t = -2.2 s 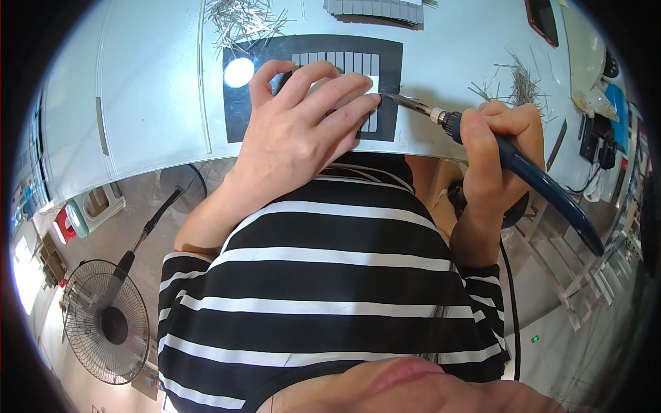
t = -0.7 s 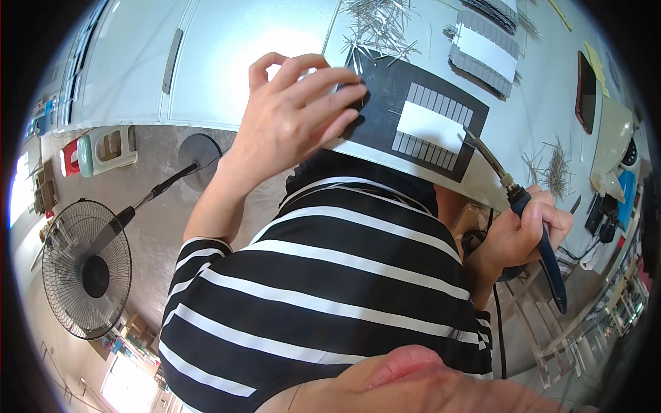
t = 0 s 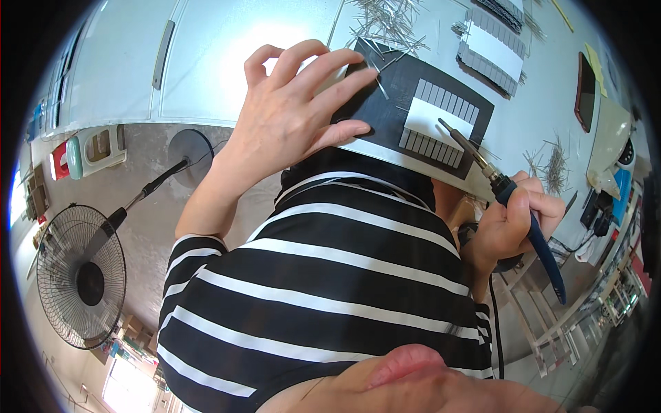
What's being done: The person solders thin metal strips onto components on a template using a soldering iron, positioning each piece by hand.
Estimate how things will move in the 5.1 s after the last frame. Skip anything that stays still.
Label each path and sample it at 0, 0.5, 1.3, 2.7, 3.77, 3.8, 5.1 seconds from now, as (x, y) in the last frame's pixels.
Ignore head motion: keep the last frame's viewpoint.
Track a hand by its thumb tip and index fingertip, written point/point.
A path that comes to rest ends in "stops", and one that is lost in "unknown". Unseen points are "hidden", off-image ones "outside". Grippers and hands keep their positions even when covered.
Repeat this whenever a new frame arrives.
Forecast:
blue soldering iron: (511, 196) (508, 193) (505, 192) (491, 180) (477, 174) stops
thin metal strip: (378, 82) (372, 87) (378, 100) (391, 106) stops
left hand: (362, 131)/(367, 73) (360, 131)/(364, 88) (346, 119)/(365, 98) (367, 138)/(380, 104) (365, 136)/(379, 107) (365, 136)/(379, 107) (369, 136)/(385, 105)
right hand: (518, 189)/(529, 199) (516, 186)/(524, 195) (514, 182)/(521, 196) (491, 168)/(503, 181) (466, 160)/(491, 168) (466, 160)/(492, 169) (459, 159)/(483, 168)

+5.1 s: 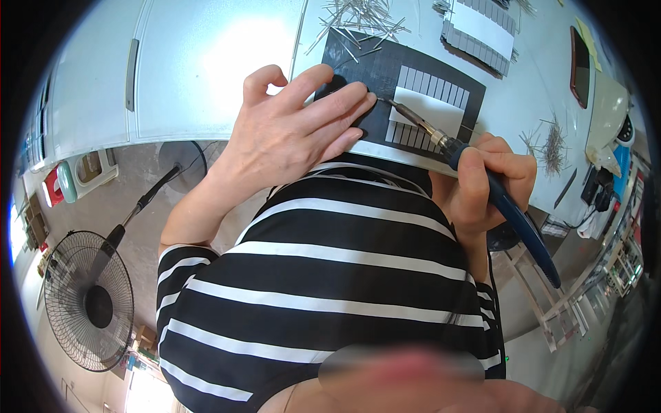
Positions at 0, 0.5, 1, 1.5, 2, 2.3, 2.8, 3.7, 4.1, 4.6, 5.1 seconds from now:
blue soldering iron: (468, 164) (468, 165) (467, 165) (468, 165) (467, 165) (467, 166) (464, 165) (480, 151) (479, 157) (541, 174) (529, 146)
gray striped cell with white band: (428, 110) (428, 110) (428, 110) (428, 110) (428, 110) (428, 110) (428, 110) (428, 110) (428, 110) (428, 110) (401, 95)
thin metal strip: (371, 97) (370, 98) (366, 96) (368, 98) (366, 97) hidden hidden (356, 95) (356, 95) hidden hidden
right hand: (450, 148)/(476, 156) (427, 163)/(463, 150) (426, 168)/(468, 154) (428, 167)/(467, 154) (428, 162)/(461, 155) (427, 161)/(459, 155) (428, 160)/(456, 159) (459, 127)/(483, 145) (461, 132)/(482, 153) (538, 197)/(549, 165) (519, 137)/(530, 127)

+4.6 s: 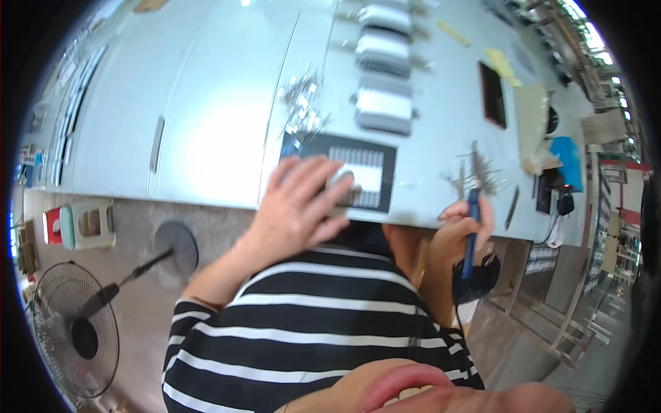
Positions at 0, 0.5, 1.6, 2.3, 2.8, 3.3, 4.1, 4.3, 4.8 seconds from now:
blue soldering iron: (474, 204) (462, 189) (474, 193) (462, 205) (456, 208) (470, 200) (466, 196) stops
gray striped cell with white band: (355, 177) (345, 178) (357, 215) (374, 45) (370, 51) (386, 51) stops
gray striped cell with white band: (384, 104) (384, 104) (384, 104) (384, 104) (384, 104) (384, 104) (389, 98) (382, 131) (356, 171)
left hand: (343, 218)/(349, 178) (344, 211)/(362, 176) (344, 221)/(369, 208) (366, 45)/(379, 38) (365, 63)/(371, 47) (353, 128)/(386, 74) (374, 119)/(404, 75) (360, 157)/(401, 108) (349, 202)/(375, 160)
right hand: (474, 223)/(482, 195) (450, 184)/(458, 172) (462, 205)/(471, 182) (446, 218)/(452, 198) (442, 223)/(444, 201) (460, 211)/(455, 187) (449, 205)/(456, 186) (447, 198)/(455, 185) (447, 197)/(456, 182)

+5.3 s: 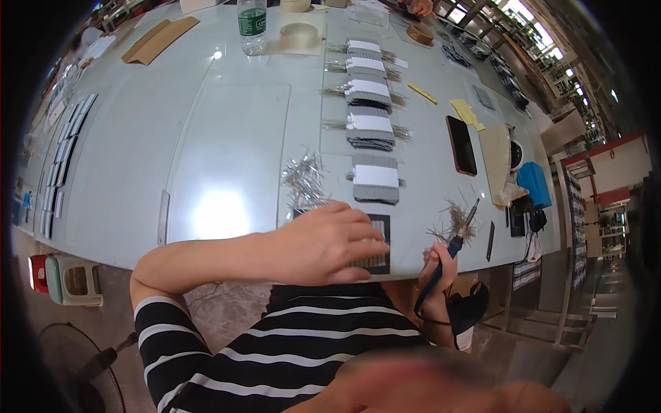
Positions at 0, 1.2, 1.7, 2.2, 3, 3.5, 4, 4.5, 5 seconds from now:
blue soldering iron: (451, 251) (467, 249) (464, 233) (445, 223) (451, 225) (440, 221) (439, 226) (456, 251) (462, 241)
small bunch of thin metal strips: hidden (436, 226) (423, 231) (421, 229) (411, 240) stops
left hand: (362, 277)/(388, 247) (386, 263)/(405, 249) (407, 251)/(414, 232) (402, 257)/(413, 234) (354, 250)/(365, 233) (355, 253)/(362, 242) (365, 265)/(367, 244) (366, 263)/(362, 244) (342, 269)/(347, 261)
right hand: (433, 251)/(435, 242) (435, 236)/(451, 241) (430, 229)/(448, 228) (416, 230)/(432, 220) (417, 231)/(434, 223) (403, 233)/(420, 223) (402, 234)/(418, 226) (462, 254)/(464, 240) (469, 240)/(468, 229)

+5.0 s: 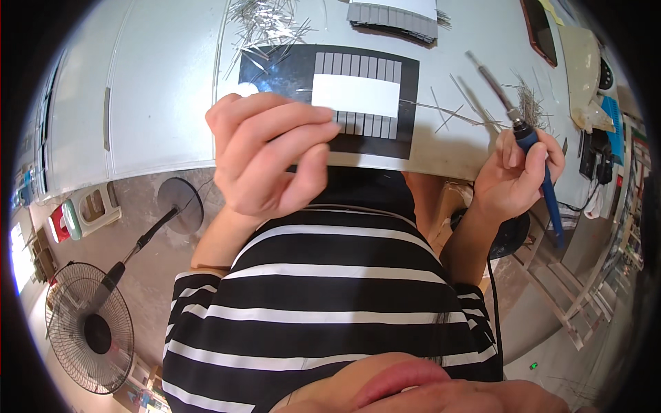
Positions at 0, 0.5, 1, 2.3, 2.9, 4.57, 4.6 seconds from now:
blue soldering iron: (529, 145) (524, 159) (524, 158) (542, 173) (539, 168) (621, 215) (620, 210)
left hand: (320, 140)/(326, 127) outside outside (308, 268)/(305, 240) (327, 185)/(320, 176) (285, 123)/(288, 115) (283, 121)/(286, 113)
right hand: (539, 148)/(540, 131) (513, 185)/(546, 152) (522, 182)/(544, 149) (522, 195)/(555, 166) (519, 185)/(531, 154) (630, 213)/(623, 217) (628, 209)/(622, 213)

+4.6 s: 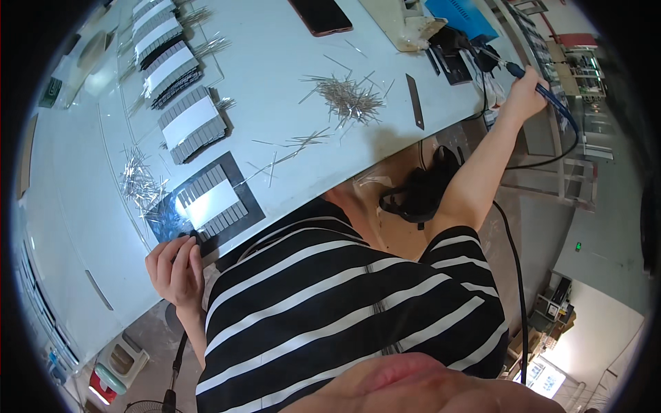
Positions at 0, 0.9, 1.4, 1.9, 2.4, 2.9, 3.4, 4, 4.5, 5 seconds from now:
blue soldering iron: (524, 75) (488, 50) (463, 55) hidden hidden hidden hidden hidden hidden hidden
gray striped cell with white band: (211, 203) (211, 203) (211, 203) (224, 202) (220, 207) stops
left hand: (193, 243)/(190, 239) (209, 248)/(201, 243) (218, 250)/(215, 230) (227, 217)/(237, 185) (229, 223)/(235, 191) (223, 230)/(230, 200) (225, 216)/(233, 218) (223, 224)/(240, 194) (227, 221)/(241, 194) (226, 220)/(236, 191)
right hand: (530, 67)/(527, 76) (488, 34)/(484, 52) (399, 75)/(414, 66) (260, 193)/(247, 177) (256, 195)/(243, 185) (254, 200)/(238, 193) (255, 198)/(242, 193) (258, 199)/(250, 192) (259, 197)/(259, 191) (263, 200)/(265, 187)

